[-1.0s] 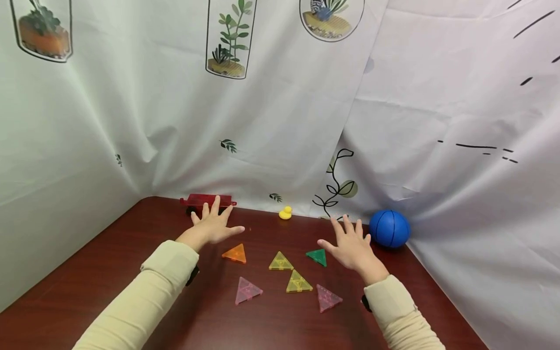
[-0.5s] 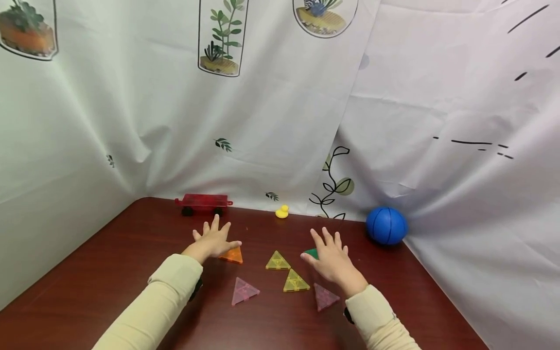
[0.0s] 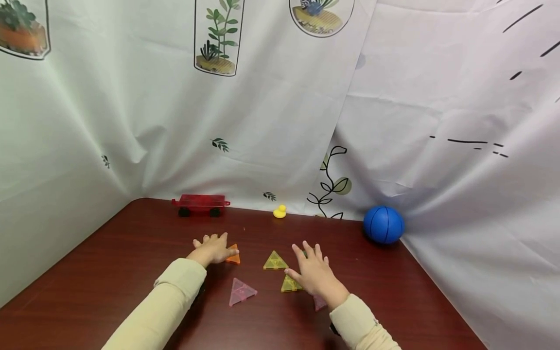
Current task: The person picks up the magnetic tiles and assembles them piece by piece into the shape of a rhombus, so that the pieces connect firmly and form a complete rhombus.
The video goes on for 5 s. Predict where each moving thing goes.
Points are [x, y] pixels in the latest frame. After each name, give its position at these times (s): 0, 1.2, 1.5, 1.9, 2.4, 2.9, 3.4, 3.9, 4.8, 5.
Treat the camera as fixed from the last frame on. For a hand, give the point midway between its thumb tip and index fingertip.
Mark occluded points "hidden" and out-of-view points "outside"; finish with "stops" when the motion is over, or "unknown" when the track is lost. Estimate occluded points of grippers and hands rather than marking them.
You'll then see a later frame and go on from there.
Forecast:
orange triangular magnetic tile: [233, 255] [237, 251] [237, 250] [232, 255] [227, 260] [227, 279] [225, 282] [229, 285] stops
left hand: [225, 247] [232, 259] [231, 257] [222, 257] [215, 264] [215, 284] [214, 285] [220, 287] [224, 287] [225, 288]
right hand: [285, 261] [247, 302] stops

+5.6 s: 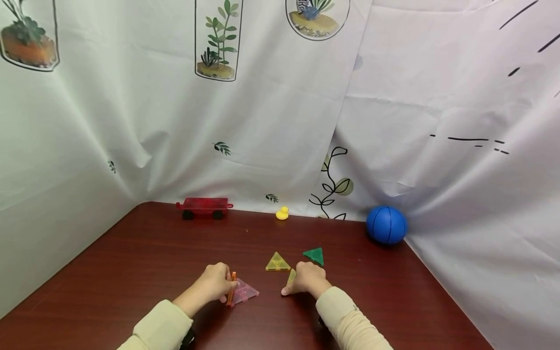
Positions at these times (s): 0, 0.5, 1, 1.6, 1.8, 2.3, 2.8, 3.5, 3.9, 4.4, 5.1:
yellow triangular magnetic tile: [291, 281] [272, 292] [257, 296] [248, 296] [246, 295] [246, 294] [246, 293] [246, 294] [250, 296] hidden hidden
yellow triangular magnetic tile: [277, 262] [277, 262] [277, 262] [277, 262] [277, 262] [277, 262] [277, 262] [280, 271] [285, 284] [289, 294] [288, 296]
left hand: [228, 288] [226, 292] [228, 294] [229, 295] [229, 296] [230, 300] [229, 300] [234, 296] [246, 297] [270, 301] [275, 302]
right hand: [286, 291] [275, 293] [260, 295] [250, 295] [247, 296] [246, 295] [255, 287] [283, 283] [288, 302] [291, 313] [305, 303]

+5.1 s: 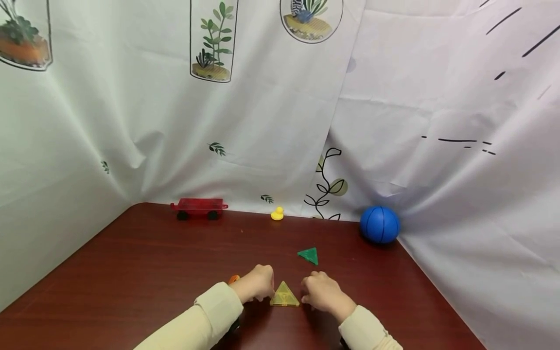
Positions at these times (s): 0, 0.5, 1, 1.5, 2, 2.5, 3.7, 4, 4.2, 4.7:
pink triangular magnetic tile: [317, 291] [313, 292] [313, 295] [305, 288] [292, 293] [283, 298] [284, 295] [284, 295] [286, 296] [284, 300]
right hand: [299, 302] [313, 305] [313, 295] [305, 284] [292, 291] [283, 294] [285, 296] [292, 292] [298, 286] [306, 271]

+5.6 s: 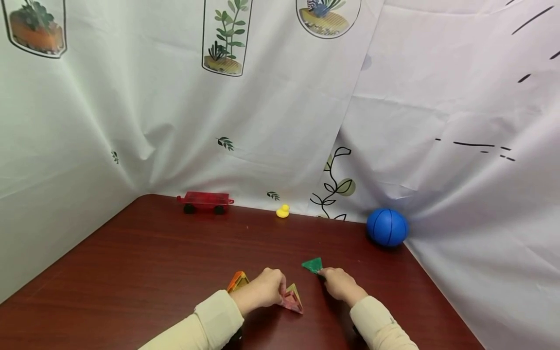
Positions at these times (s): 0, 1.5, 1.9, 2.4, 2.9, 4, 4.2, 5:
green triangular magnetic tile: [313, 265] [320, 291] [316, 288] [309, 290] [304, 291] stops
left hand: [279, 306] [279, 306] [280, 305] [279, 305] [280, 303] [277, 292] [271, 283] [235, 288]
right hand: [318, 283] [319, 293] [317, 284] [311, 286] [300, 290] [300, 297] [298, 300] [292, 304]

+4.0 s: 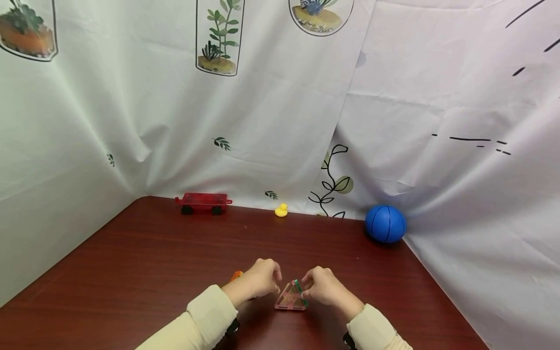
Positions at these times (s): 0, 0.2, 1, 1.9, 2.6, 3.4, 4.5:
orange triangular magnetic tile: [236, 275] [236, 275] [236, 276] [243, 275] [253, 276] [259, 277] [258, 277]
yellow triangular magnetic tile: [240, 284] [240, 284] [244, 289] [247, 290] [257, 291] stops
pink triangular magnetic tile: [291, 299] [290, 299] [289, 299] [290, 297] [284, 294] [275, 297] [276, 297]
green triangular magnetic tile: [299, 289] [299, 288] [299, 286] [292, 281] [285, 278] [276, 278] [276, 279]
left hand: [275, 292] [269, 282] [233, 288] [240, 289] [250, 290] [257, 291] [258, 290]
right hand: [297, 296] [296, 299] [290, 303] [289, 298] [282, 293] [271, 290] [277, 284]

